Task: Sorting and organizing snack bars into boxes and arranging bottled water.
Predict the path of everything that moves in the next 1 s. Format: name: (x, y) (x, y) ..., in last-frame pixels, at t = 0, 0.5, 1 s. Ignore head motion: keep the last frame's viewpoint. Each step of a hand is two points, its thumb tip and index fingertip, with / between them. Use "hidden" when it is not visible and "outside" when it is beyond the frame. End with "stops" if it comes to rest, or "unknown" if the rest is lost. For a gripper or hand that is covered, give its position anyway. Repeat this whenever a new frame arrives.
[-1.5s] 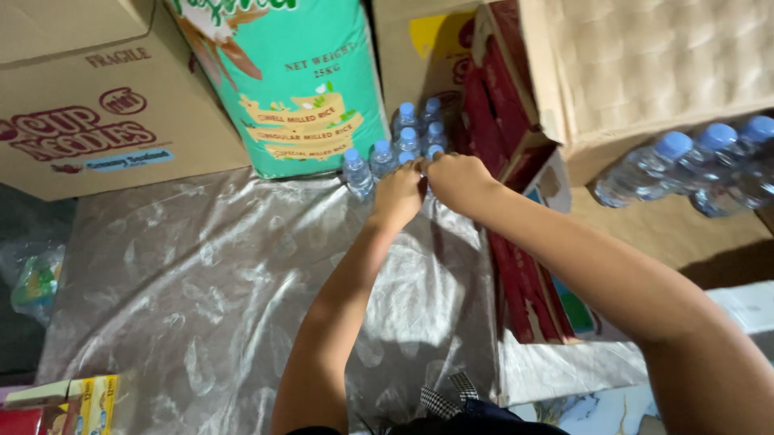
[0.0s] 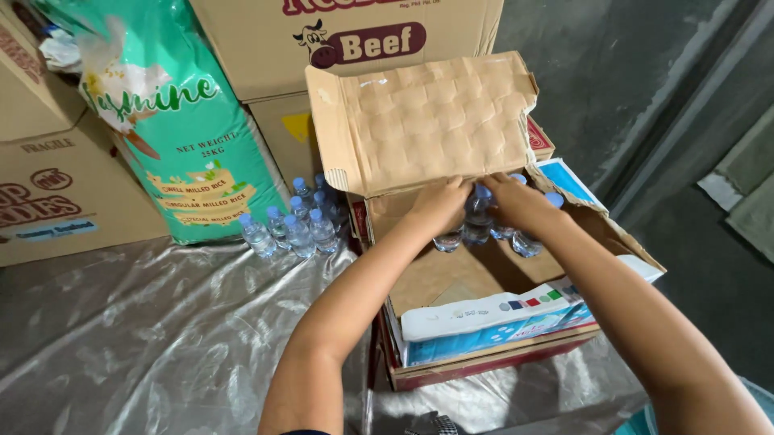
right hand: (492, 214)/(480, 179) (491, 212)/(481, 189) (491, 211)/(493, 191)

